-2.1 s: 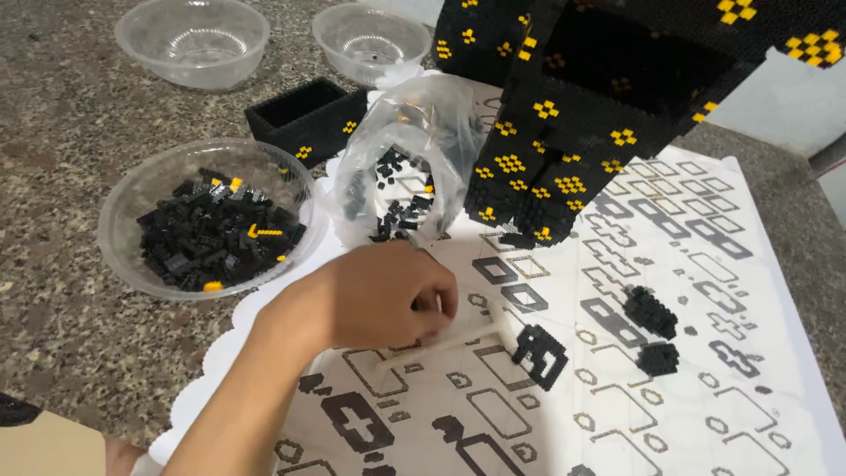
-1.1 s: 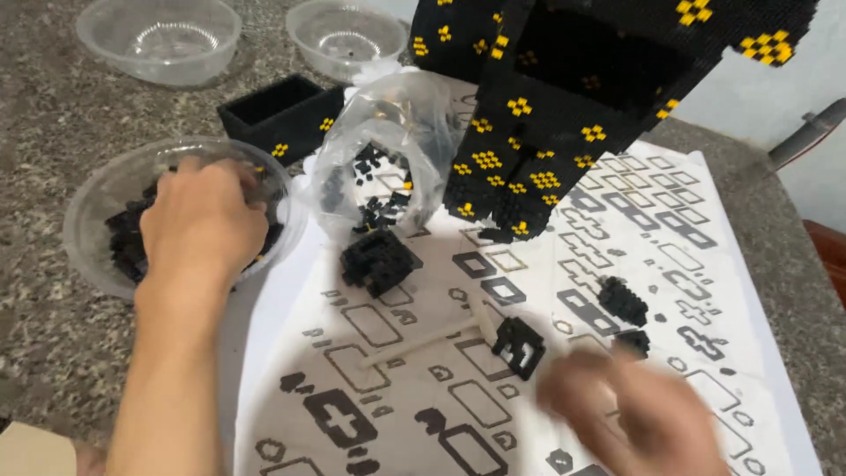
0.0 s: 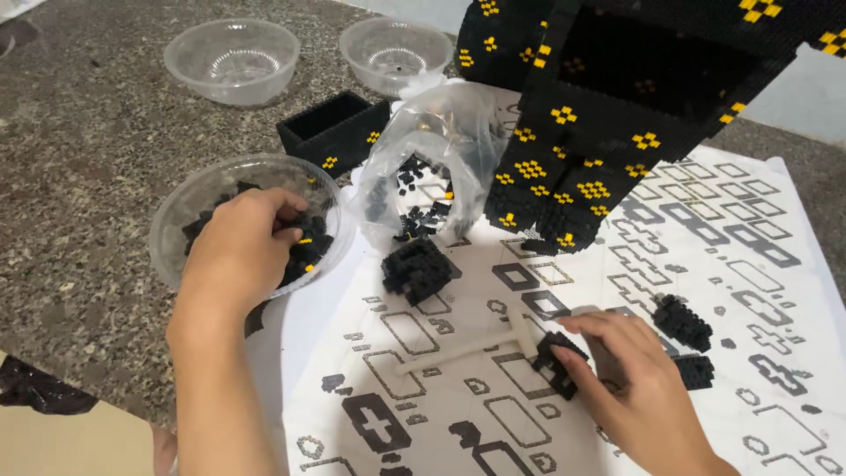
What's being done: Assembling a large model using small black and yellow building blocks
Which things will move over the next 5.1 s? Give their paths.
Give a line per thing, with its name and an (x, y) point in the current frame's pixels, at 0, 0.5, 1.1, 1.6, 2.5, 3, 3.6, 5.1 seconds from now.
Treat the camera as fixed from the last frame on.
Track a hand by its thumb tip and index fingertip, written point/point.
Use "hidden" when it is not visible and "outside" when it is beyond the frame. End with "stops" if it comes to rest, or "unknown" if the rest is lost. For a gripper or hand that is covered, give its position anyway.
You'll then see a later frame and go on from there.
small black square block assembly: (560, 364) (564, 364) (577, 356) (574, 358) (571, 357) (572, 359) (595, 358) (573, 354)
left hand: (283, 235)/(301, 215) (269, 205)/(295, 197) (271, 241)/(297, 211) (277, 245)/(302, 223) (258, 256)/(324, 219) (282, 230)/(313, 206) (383, 191)/(397, 186) (619, 419)/(646, 412)
right hand: (561, 354)/(559, 327) (551, 369)/(551, 321) (554, 365)/(556, 326) (552, 365)/(550, 333) (554, 362)/(546, 333) (553, 361)/(546, 334) (561, 356)/(564, 326) (583, 326)/(568, 315)

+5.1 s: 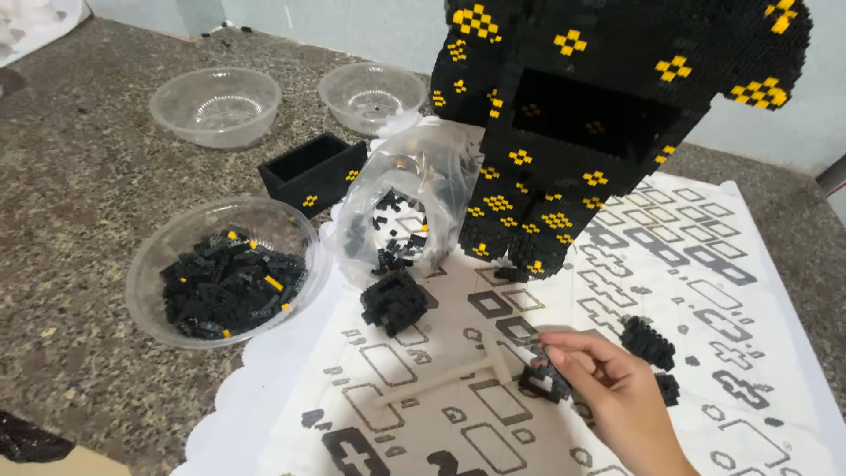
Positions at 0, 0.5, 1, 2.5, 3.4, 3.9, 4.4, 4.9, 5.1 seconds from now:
small black square block assembly: (545, 382) (545, 382) hidden (616, 348) (613, 343) (609, 343) (603, 342) stops
right hand: (552, 356)/(538, 345) (554, 357)/(538, 342) (589, 382)/(598, 355) (616, 335)/(620, 317) (620, 335)/(622, 306) (618, 334)/(617, 307) (613, 333)/(611, 307) stops

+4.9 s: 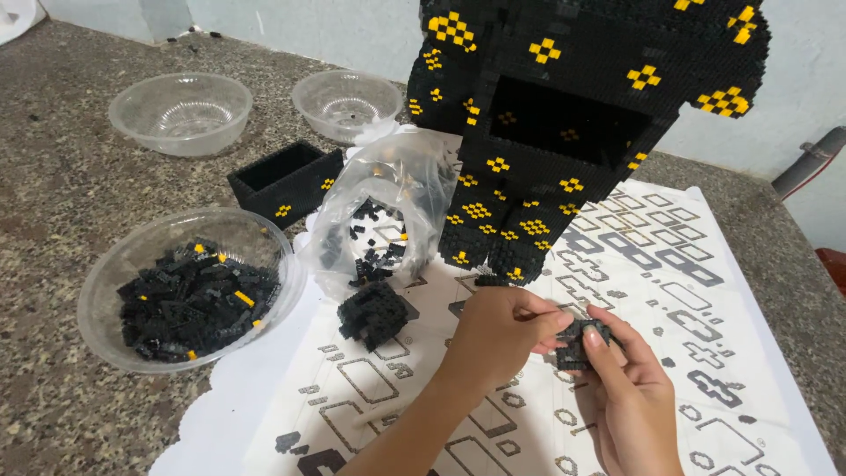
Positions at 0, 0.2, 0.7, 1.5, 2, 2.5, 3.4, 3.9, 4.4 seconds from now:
small black square block assembly: (582, 344) (581, 344) (580, 345) (579, 345) (588, 345) (590, 346) (536, 387) (545, 389) (546, 396)
small white plastic hammer: (389, 418) (389, 418) (389, 418) (389, 418) (389, 418) (389, 418) (535, 353) (521, 373) (542, 378)
left hand: (569, 314)/(564, 317) (568, 315)/(564, 319) (567, 316)/(564, 323) (569, 319)/(566, 323) (574, 320)/(577, 322) (575, 328)/(578, 317) (527, 345)/(524, 362) (541, 370)/(514, 386) (528, 380)/(516, 388)
right hand: (591, 335)/(589, 309) (589, 336)/(588, 309) (587, 336)/(585, 308) (591, 335)/(588, 310) (594, 336)/(595, 309) (597, 334)/(598, 310) (532, 371)/(530, 345) (537, 370)/(528, 349) (539, 377)/(528, 351)

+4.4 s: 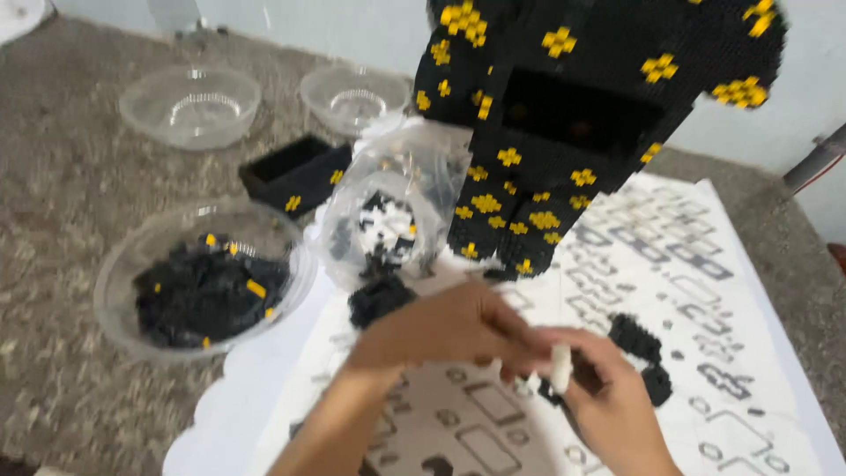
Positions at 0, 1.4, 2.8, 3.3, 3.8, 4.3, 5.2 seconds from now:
small black square block assembly: (555, 386) (547, 373) (552, 372) (555, 369) (555, 370) (553, 370) (577, 353)
small white plastic hammer: (555, 366) (468, 218) (526, 298) (429, 320) stops
left hand: (540, 369)/(527, 377) (461, 238)/(470, 247) (510, 299)/(535, 288) (391, 225)/(404, 211) (364, 253)/(392, 229) (382, 255)/(412, 230) (559, 311)/(559, 309)
right hand: (548, 367)/(538, 341) (545, 360)/(534, 338) (530, 375)/(535, 335) (522, 387)/(541, 335) (526, 384)/(533, 341) (525, 383)/(528, 343) (561, 354)/(573, 327)

